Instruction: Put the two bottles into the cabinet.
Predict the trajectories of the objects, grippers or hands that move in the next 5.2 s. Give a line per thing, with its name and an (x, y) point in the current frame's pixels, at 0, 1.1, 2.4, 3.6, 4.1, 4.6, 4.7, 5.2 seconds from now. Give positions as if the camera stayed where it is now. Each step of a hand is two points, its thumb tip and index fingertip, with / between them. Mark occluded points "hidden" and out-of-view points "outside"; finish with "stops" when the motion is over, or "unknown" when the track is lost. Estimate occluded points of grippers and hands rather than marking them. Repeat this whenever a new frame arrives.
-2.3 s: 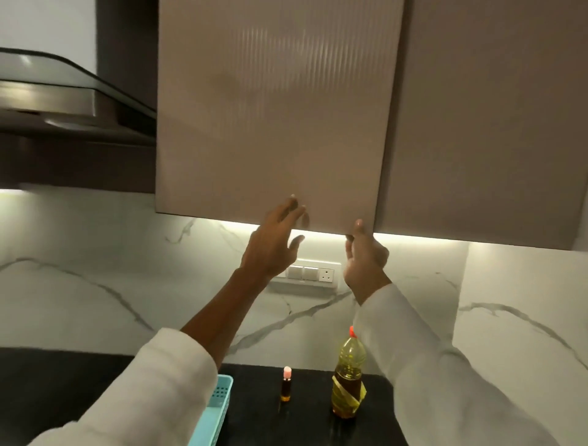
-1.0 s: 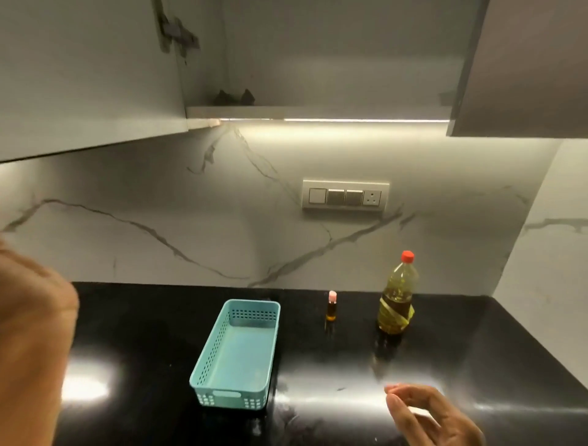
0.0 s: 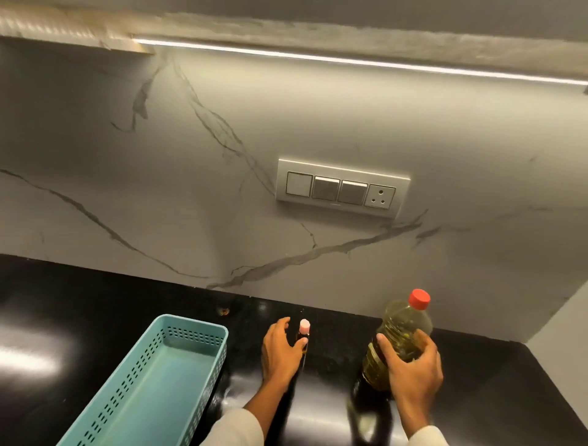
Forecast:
large oil bottle with red cap: (397, 340) outside outside outside outside hidden hidden hidden
small amber bottle with pink cap: (302, 338) (101, 357) outside outside outside hidden hidden hidden
brown ribbed cabinet door: (51, 18) (51, 18) (51, 18) (51, 18) outside hidden hidden hidden
left hand: (306, 342)/(293, 323) (136, 395)/(111, 361) outside unknown
right hand: (380, 335)/(415, 328) outside/(318, 441) outside unknown

